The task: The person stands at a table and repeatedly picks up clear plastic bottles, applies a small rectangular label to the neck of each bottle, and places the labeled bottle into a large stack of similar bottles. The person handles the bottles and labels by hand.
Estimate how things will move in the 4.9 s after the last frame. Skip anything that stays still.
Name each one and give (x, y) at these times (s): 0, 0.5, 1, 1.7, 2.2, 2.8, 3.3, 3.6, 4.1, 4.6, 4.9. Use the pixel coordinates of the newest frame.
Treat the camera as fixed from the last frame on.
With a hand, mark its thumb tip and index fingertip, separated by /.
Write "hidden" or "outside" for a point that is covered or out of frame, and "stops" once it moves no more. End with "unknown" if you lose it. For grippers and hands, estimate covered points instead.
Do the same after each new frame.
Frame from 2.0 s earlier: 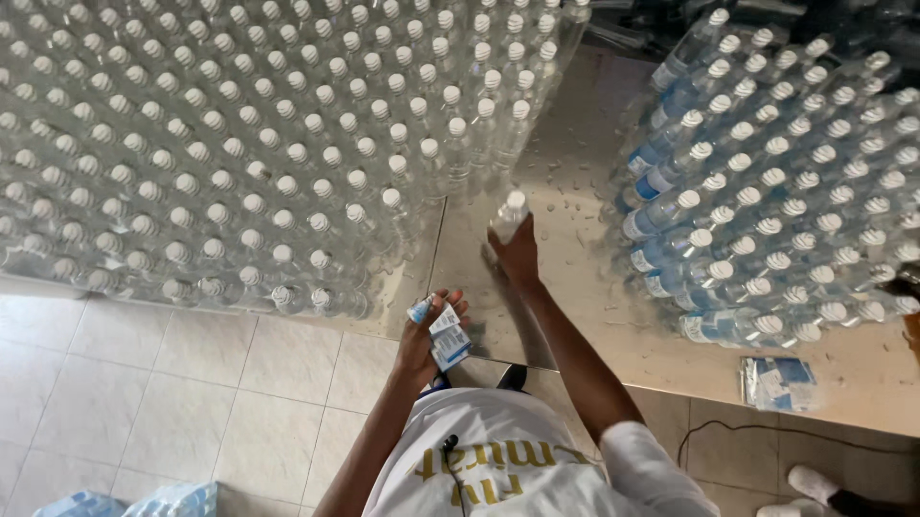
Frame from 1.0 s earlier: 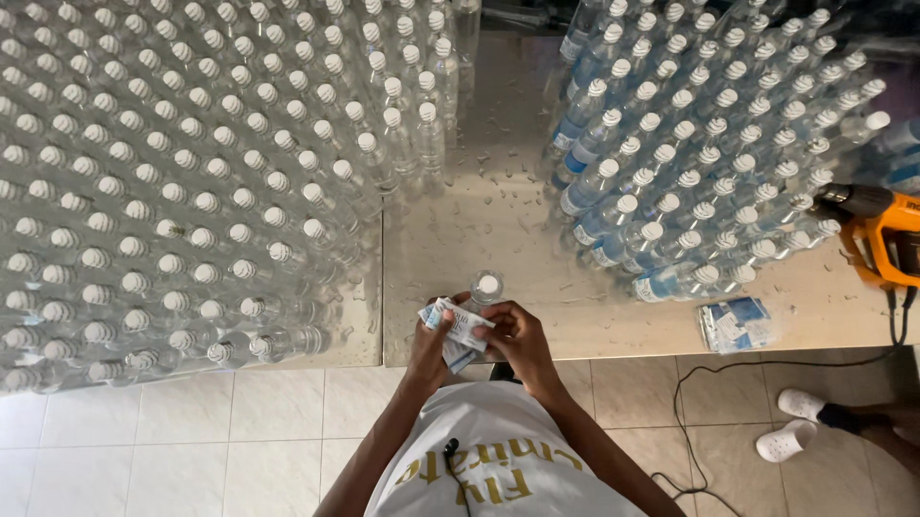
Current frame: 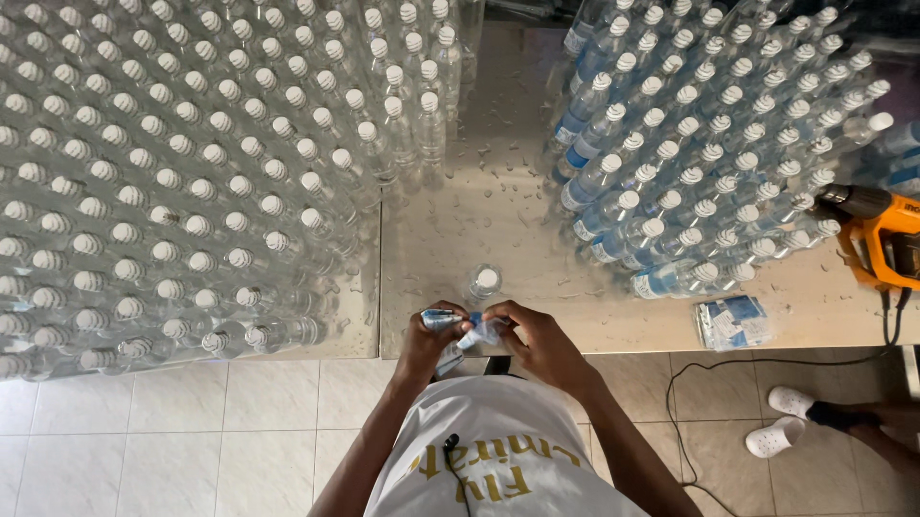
clear plastic bottle with white cap: (486, 283) (486, 283) (486, 283) (481, 282) (485, 282) (484, 283) (486, 284) (485, 283) (599, 283) (640, 271) (640, 271)
small bunch of blue and white labels: (444, 336) (442, 306) (445, 255) (431, 277) (442, 289) (447, 291) (449, 290) (443, 290) (432, 337) (408, 349) (382, 364)
blue and white sleeve label: (479, 330) (479, 306) (488, 255) (479, 281) (483, 286) (481, 292) (482, 293) (482, 291) (586, 284) (622, 275) (622, 275)
left hand: (479, 327)/(470, 319) (476, 292)/(474, 283) (475, 246)/(473, 236) (463, 272)/(459, 262) (468, 281)/(467, 276) (459, 284)/(462, 278) (462, 286)/(463, 279) (456, 284)/(462, 282) (430, 312)/(444, 301) (405, 319)/(416, 306) (368, 330)/(381, 320)
right hand: (500, 328)/(485, 314) (502, 320)/(504, 313) (516, 264)/(518, 262) (498, 297)/(500, 291) (491, 301)/(492, 250) (490, 299)/(489, 268) (482, 303)/(485, 272) (465, 306)/(496, 261) (569, 294)/(611, 283) (494, 271)/(517, 255) (330, 253)/(344, 215)

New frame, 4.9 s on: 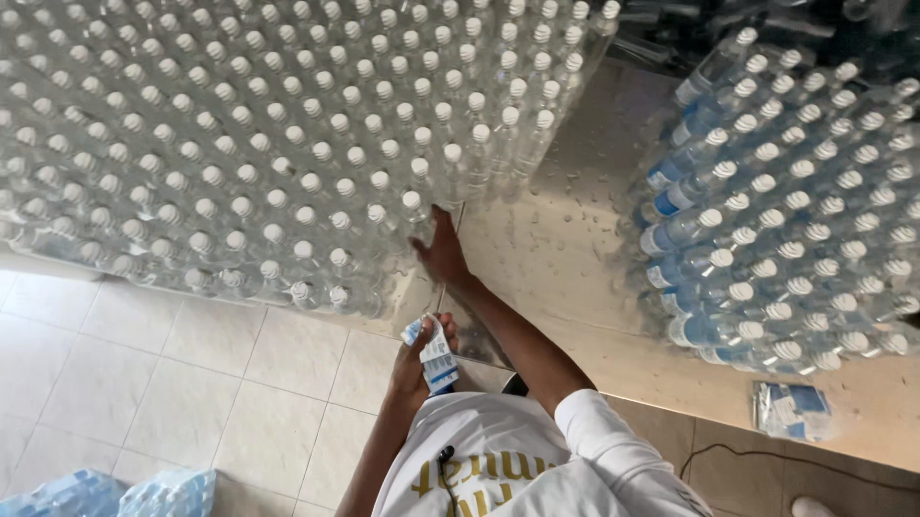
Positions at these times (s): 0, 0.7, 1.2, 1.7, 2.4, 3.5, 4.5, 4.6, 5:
clear plastic bottle with white cap: (415, 223) (555, 300) (562, 298) (562, 298) (562, 298) (562, 298) (555, 300) stops
small bunch of blue and white labels: (434, 353) (497, 333) (518, 341) (512, 357) (520, 313) (523, 283) (491, 292) (485, 295) (480, 302)
blue and white sleeve label: hidden hidden (535, 331) (535, 336) (566, 305) (568, 289) (550, 306) stops
left hand: (429, 318)/(442, 312) (494, 297)/(513, 305) (519, 308)/(536, 312) (516, 312)/(534, 319) (555, 304)/(551, 301) (551, 272)/(554, 274) (506, 281)/(514, 286) (499, 287)/(508, 290) (496, 293)/(502, 295)
right hand: (410, 237)/(431, 205) (532, 327)/(562, 291) (531, 337)/(547, 333) (550, 342)/(553, 324) (583, 321)/(576, 313) (587, 305)/(583, 306) (545, 316)/(566, 274) (545, 317)/(566, 278) (539, 317)/(560, 285)

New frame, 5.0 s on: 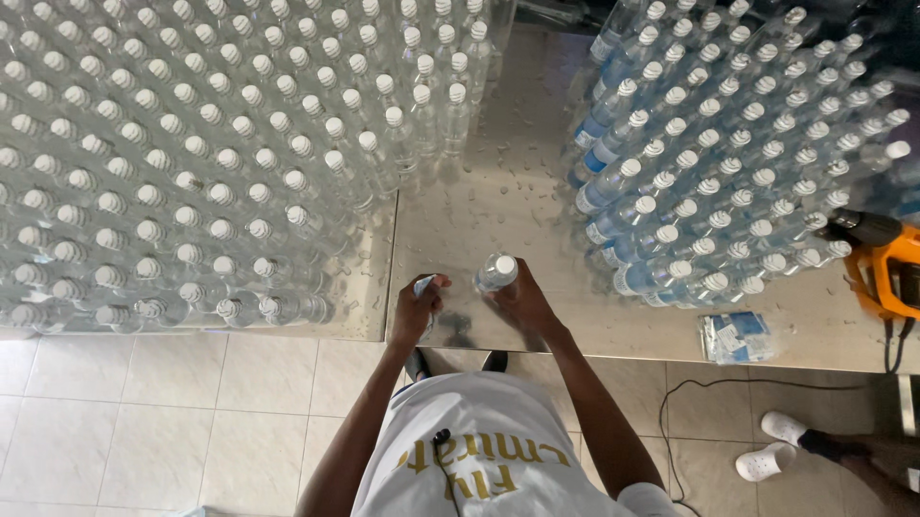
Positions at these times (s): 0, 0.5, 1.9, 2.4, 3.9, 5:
clear plastic bottle with white cap: (496, 274) (495, 273) (654, 310) stops
small bunch of blue and white labels: (424, 289) (426, 292) (450, 321) (413, 338) (431, 317) (423, 259)
blue and white sleeve label: (489, 281) (489, 280) (635, 310) stops
blue and white sleeve label: hidden hidden hidden hidden (438, 309) (453, 255)
left hand: (438, 276)/(446, 278) (439, 280)/(448, 282) (459, 296)/(470, 291) (411, 306)/(429, 298) (431, 286)/(447, 290) (449, 242)/(449, 240)
right hand: (485, 293)/(502, 258) (484, 295)/(501, 260) (623, 314)/(671, 316) (506, 289)/(549, 274) (444, 313)/(458, 295) (472, 260)/(471, 260)

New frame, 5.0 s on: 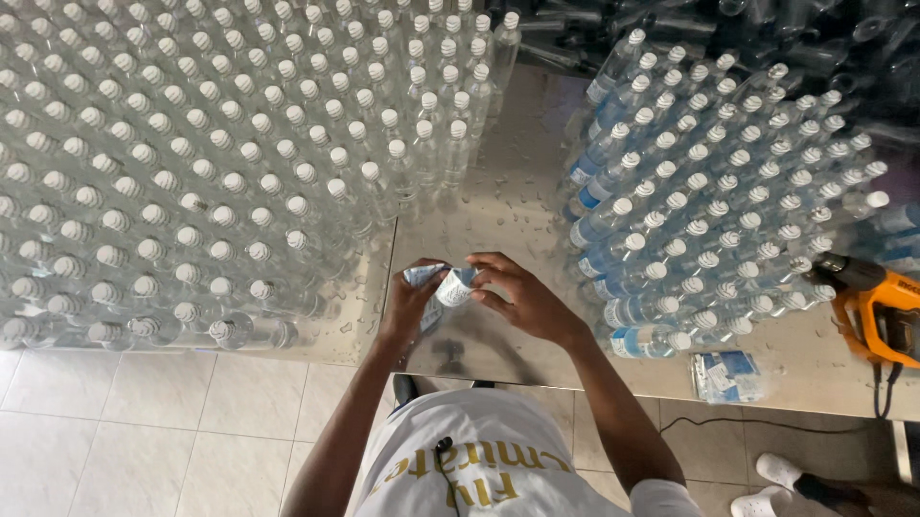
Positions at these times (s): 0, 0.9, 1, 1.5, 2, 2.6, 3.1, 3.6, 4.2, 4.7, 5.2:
clear plastic bottle with white cap: (459, 290) (459, 290) (459, 290) (459, 290) (465, 287) (465, 291) (465, 295) (466, 293) (575, 359) (692, 362) (693, 365)
small bunch of blue and white labels: (425, 287) (437, 272) (440, 270) (453, 261) (444, 267) (429, 282) (401, 305) (405, 312) (443, 337) (500, 337) (543, 358)
blue and white sleeve label: (456, 286) (467, 274) (467, 273) (471, 276) (466, 287) (463, 295) (459, 302) (461, 300) (561, 360) (676, 362) hidden
left hand: (452, 272)/(452, 270) (469, 283)/(463, 264) (464, 280)/(463, 263) (457, 265)/(463, 254) (454, 270)/(461, 260) (446, 277)/(449, 272) (414, 304)/(422, 296) (417, 310)/(424, 304) (460, 330)/(465, 333) (516, 338)/(519, 345) (572, 352)/(555, 327)
right hand: (475, 292)/(474, 291) (487, 291)/(483, 289) (489, 289)/(479, 284) (491, 292)/(487, 287) (476, 306)/(475, 291) (461, 311)/(473, 262) (454, 316)/(468, 281) (452, 314)/(476, 271) (562, 369)/(595, 342) (662, 365)/(709, 370) (729, 371)/(766, 401)

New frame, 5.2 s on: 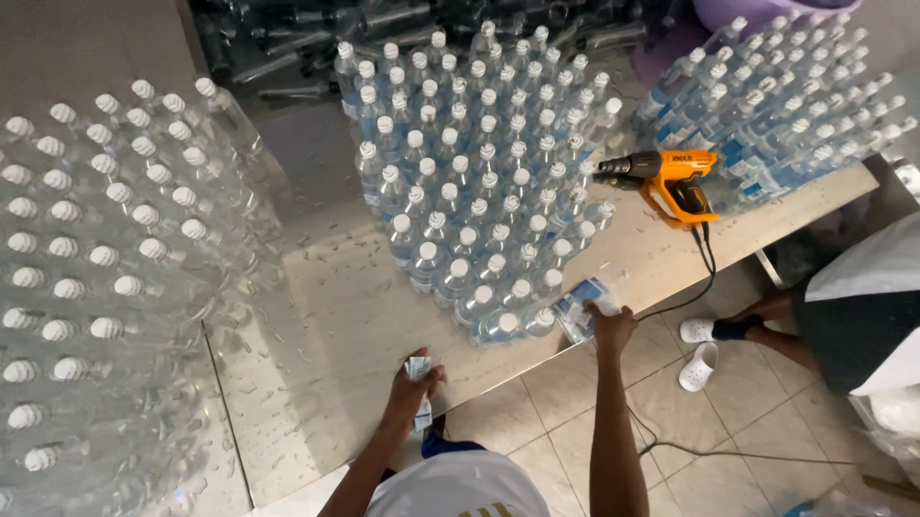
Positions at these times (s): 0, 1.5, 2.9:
small bunch of blue and white labels: (420, 385) (474, 345) outside
plastic packet of blue labels: (584, 309) (493, 199) (493, 199)
left hand: (440, 366)/(422, 346) (497, 352)/(448, 309) outside/(203, 497)
right hand: (585, 300)/(627, 308) (516, 362)/(561, 324) (219, 275)/(246, 225)

